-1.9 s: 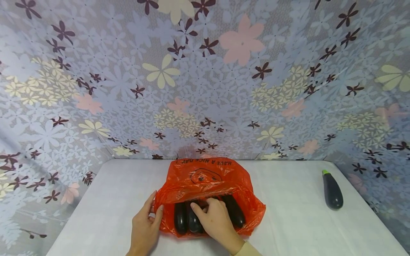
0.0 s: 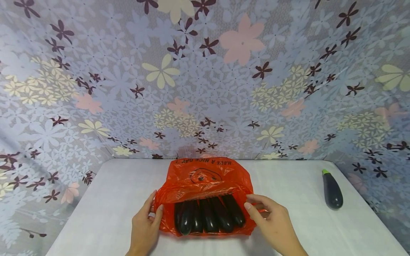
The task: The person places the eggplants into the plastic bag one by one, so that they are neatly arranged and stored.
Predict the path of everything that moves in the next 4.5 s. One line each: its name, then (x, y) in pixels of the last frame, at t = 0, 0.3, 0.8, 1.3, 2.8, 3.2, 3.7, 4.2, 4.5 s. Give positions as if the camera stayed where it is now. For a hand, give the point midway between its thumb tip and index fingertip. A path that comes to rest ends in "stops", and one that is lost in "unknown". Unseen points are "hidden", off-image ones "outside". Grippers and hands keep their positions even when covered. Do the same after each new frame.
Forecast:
right hand: (249, 197) (267, 191) (294, 184) (313, 183) (346, 183) (348, 189) stops

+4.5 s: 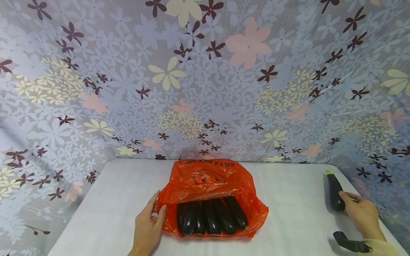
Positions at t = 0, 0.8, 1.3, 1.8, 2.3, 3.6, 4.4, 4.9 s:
dark purple eggplant with green stem: (336, 192) (319, 188) (309, 191) (299, 198) (286, 208) (254, 231) (244, 226) (240, 218)
right hand: (349, 193) (332, 187) (321, 189) (310, 195) (297, 203) (265, 230) (252, 223) (246, 217)

